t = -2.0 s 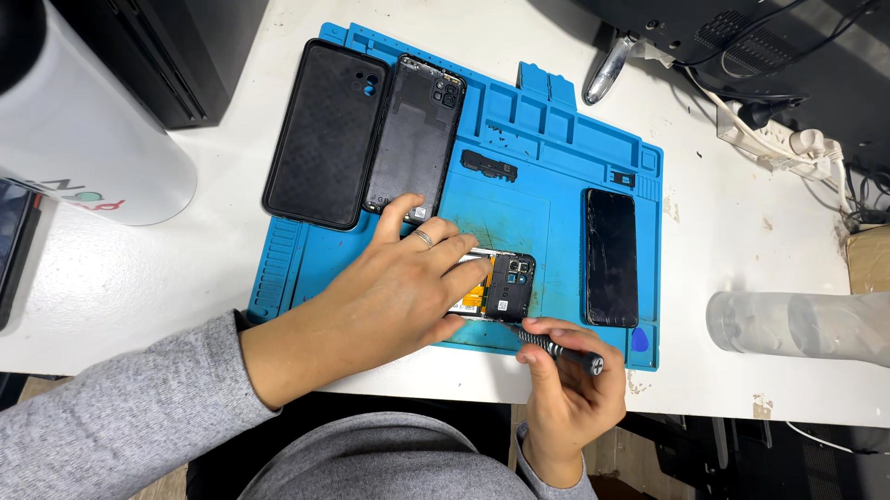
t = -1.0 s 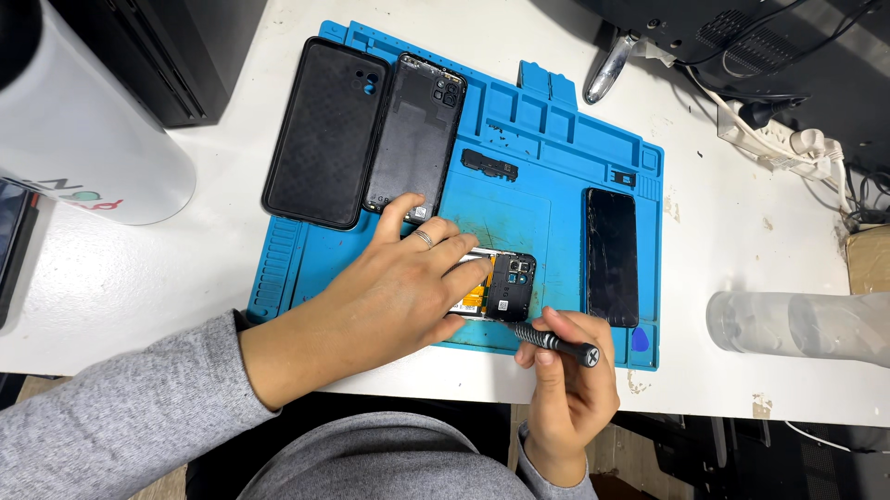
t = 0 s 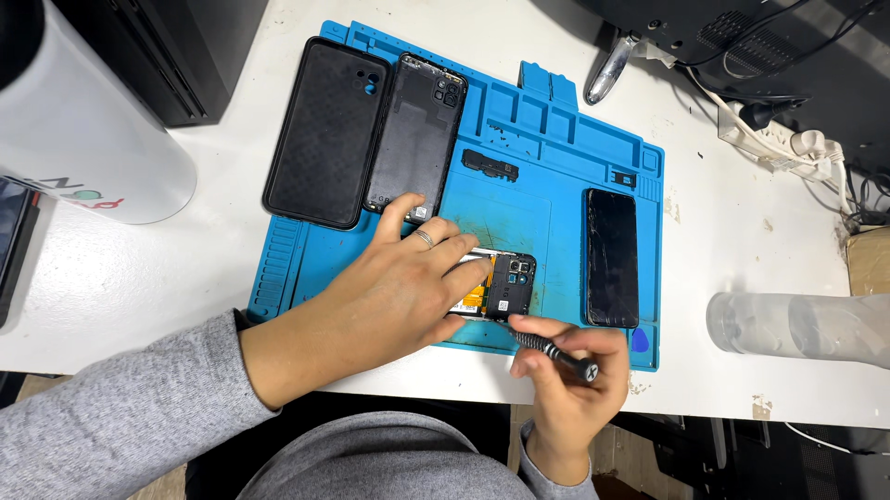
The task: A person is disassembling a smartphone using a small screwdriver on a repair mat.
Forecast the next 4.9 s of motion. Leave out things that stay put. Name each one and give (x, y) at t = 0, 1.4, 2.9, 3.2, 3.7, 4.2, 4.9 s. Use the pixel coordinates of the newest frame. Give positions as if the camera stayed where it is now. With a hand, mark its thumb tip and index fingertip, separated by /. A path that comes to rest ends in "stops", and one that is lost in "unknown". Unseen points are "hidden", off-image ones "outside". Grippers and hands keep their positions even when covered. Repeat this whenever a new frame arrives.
small precision screwdriver: (548, 349) (556, 341) (625, 364) (623, 362) (643, 362) (634, 320) (643, 330)
opened smartphone with exposed battery: (466, 285) (471, 284) (574, 322) (575, 319) (484, 295) (470, 308) (467, 312)
black motherboard cover plate: (512, 286) (512, 286) (545, 299) (551, 296) (501, 282) (483, 307) hidden
left hand: (459, 322)/(482, 266) (461, 323)/(484, 266) (494, 285)/(490, 301) (488, 283)/(498, 293) (463, 268)/(470, 242) (423, 273)/(440, 272) (511, 281)/(512, 302)
right hand: (533, 347)/(567, 348) (536, 338)/(569, 326) (624, 368)/(643, 368) (623, 365)/(643, 365) (653, 365)/(668, 367) (632, 326)/(654, 338) (643, 335)/(662, 345)

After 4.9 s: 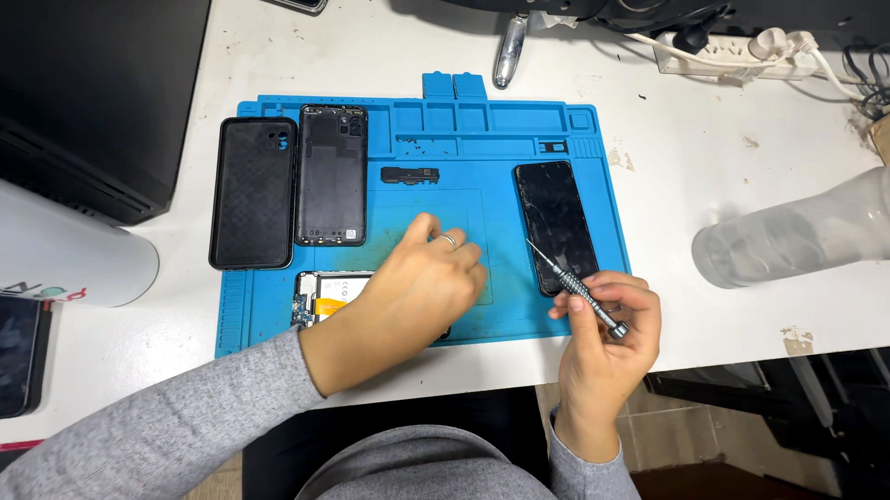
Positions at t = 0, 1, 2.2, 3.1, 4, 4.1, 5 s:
small precision screwdriver: (576, 287) (576, 287) (571, 287) (562, 270) (560, 277) (558, 277) (549, 274)
black motherboard cover plate: hidden (427, 307) (427, 307) (427, 307) (440, 308) (439, 308) (456, 300)
left hand: (450, 274)/(453, 294) (438, 234)/(440, 231) (411, 137)/(412, 143) (328, 353)/(327, 276) (332, 331)/(328, 292) (332, 330)/(328, 291) (353, 346)/(336, 264)
right hand: (578, 292)/(596, 297) (580, 295)/(599, 299) (578, 293)/(598, 298) (566, 284)/(581, 281) (562, 288)/(577, 282) (561, 287)/(575, 282) (553, 282)/(573, 280)

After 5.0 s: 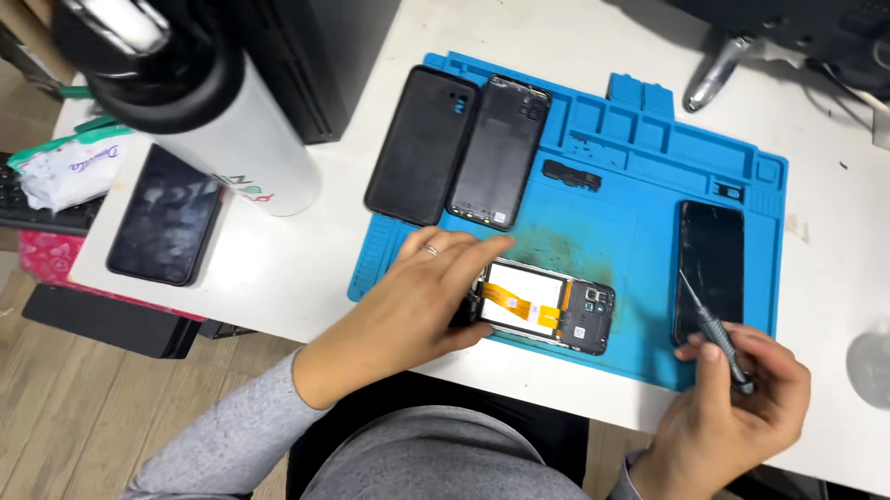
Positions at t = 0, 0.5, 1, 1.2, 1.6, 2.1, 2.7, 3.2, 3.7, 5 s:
small precision screwdriver: (713, 329) (684, 324) (783, 306) (767, 279) (773, 287) stops
blue plastic pry pick: hidden hidden (737, 375) (737, 375) (741, 372) (787, 389) (630, 326) (617, 355) (577, 357) (569, 350)
right hand: (708, 337)/(737, 343) (686, 334)/(712, 333) (784, 318)/(803, 333) (760, 297)/(778, 314) (744, 377)/(751, 374) (771, 386)/(780, 391) (646, 333)/(632, 312) (625, 366)/(630, 365) (577, 366)/(584, 373) (577, 354)/(580, 369)

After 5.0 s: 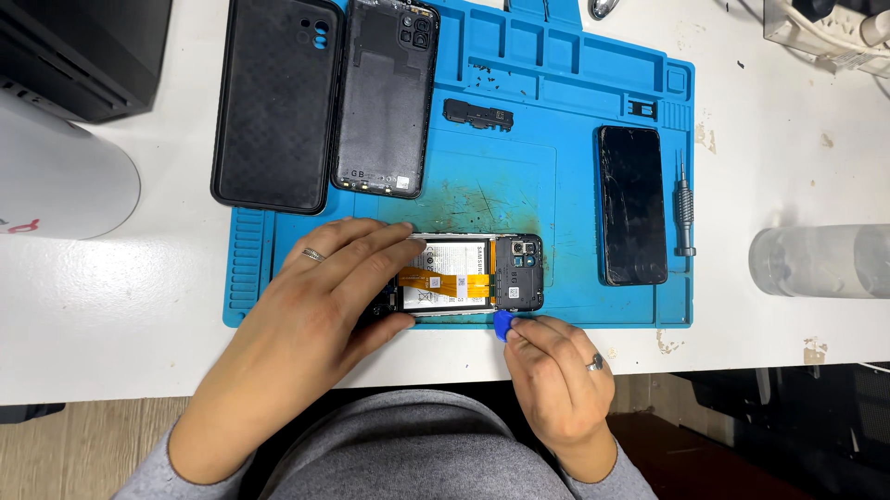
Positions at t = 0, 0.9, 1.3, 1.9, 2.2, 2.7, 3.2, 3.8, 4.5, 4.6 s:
opened smartphone with exposed battery: (451, 274) (460, 275) (464, 275) (463, 277) (465, 286) (468, 294) (469, 292) (480, 287) stops
blue plastic pry pick: (503, 324) (540, 332) (526, 333) (526, 333) (529, 337) (533, 339) (541, 334) (556, 324) (558, 323) (558, 316)
left hand: (416, 319)/(422, 247) (428, 315)/(448, 239) (499, 325)/(519, 249) (491, 316)/(521, 235) (494, 330)/(524, 225) (497, 329)/(518, 221) (499, 333)/(517, 229) (511, 324)/(507, 216) (515, 320)/(511, 228) (515, 315)/(507, 222)
right hand: (513, 327)/(518, 343) (546, 344)/(557, 340) (535, 341)/(542, 352) (535, 343)/(540, 352) (534, 351)/(540, 354) (534, 349)/(538, 360) (542, 336)/(544, 356) (570, 323)/(562, 353) (563, 324)/(563, 357) (564, 316)/(563, 349)

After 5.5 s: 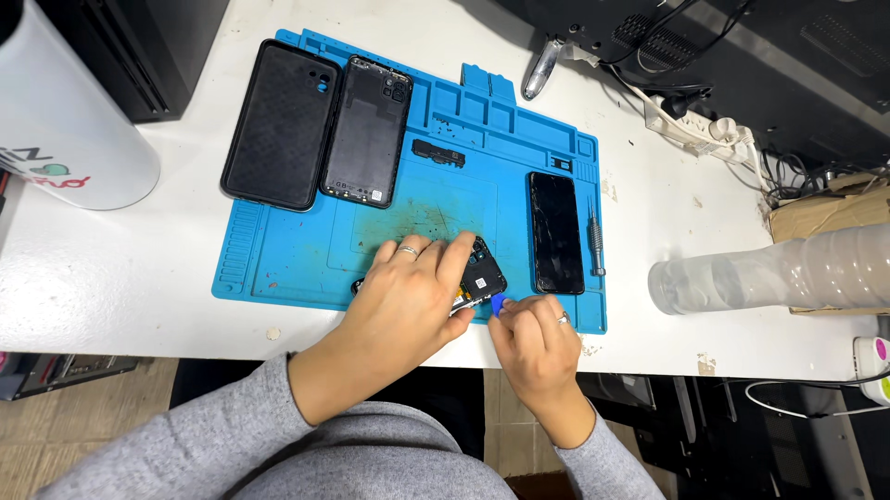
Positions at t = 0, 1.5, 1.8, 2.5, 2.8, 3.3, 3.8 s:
blue plastic pry pick: (498, 303) (490, 308) (493, 307) (500, 316) (509, 313) (522, 316) (528, 322)
black motherboard cover plate: (483, 271) (478, 275) (478, 274) (458, 318) hidden hidden hidden
left hand: (462, 315)/(466, 244) (455, 315)/(465, 247) (454, 315)/(463, 249) (429, 327)/(472, 259) (441, 337)/(482, 286) (447, 449)/(452, 448) (405, 427)/(455, 399)
right hand: (513, 298)/(504, 323) (509, 304)/(499, 329) (509, 305)/(504, 329) (514, 312)/(506, 338) (521, 309)/(514, 334) (526, 306)/(528, 334) (526, 318)/(534, 340)

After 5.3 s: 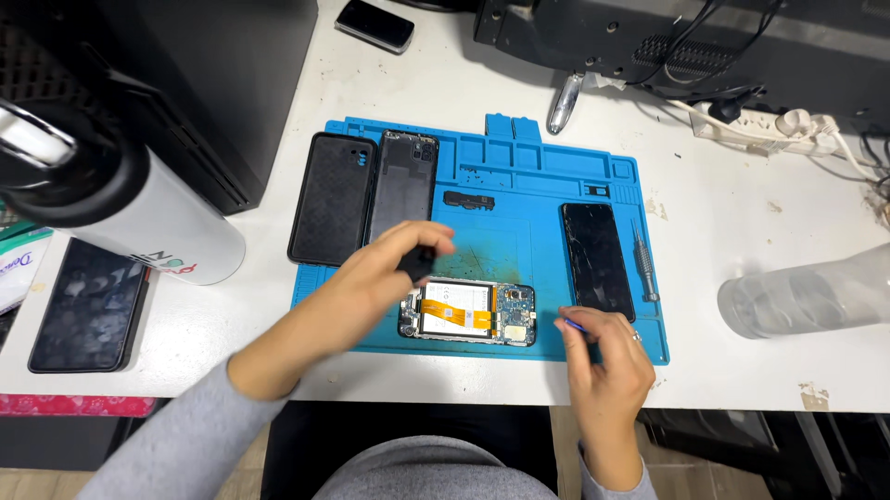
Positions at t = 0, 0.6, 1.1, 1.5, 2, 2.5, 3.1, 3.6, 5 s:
opened smartphone with exposed battery: (467, 312) (467, 312) (467, 312) (467, 312) (467, 312) (467, 312) (467, 312) (467, 312) (477, 294)
black motherboard cover plate: (419, 260) (454, 204) (457, 153) (454, 159) (482, 200) (473, 196) stops
narrow black speaker module: (469, 201) (469, 201) (469, 201) (467, 220) stops
left hand: (401, 283)/(448, 254) (451, 219)/(453, 192) (441, 157)/(449, 151) (443, 162)/(449, 133) (478, 190)/(486, 184) (467, 183)/(469, 176) (431, 237)/(428, 228) (441, 253)/(437, 247) (474, 338)/(457, 281)
right hand: (562, 318)/(567, 319) (569, 320)/(572, 322) (531, 245)/(524, 238) (493, 234)/(493, 234) (491, 248)/(491, 246) (499, 248)/(496, 248) (502, 253)/(492, 248) (518, 238)/(508, 233) (587, 196)/(584, 191)

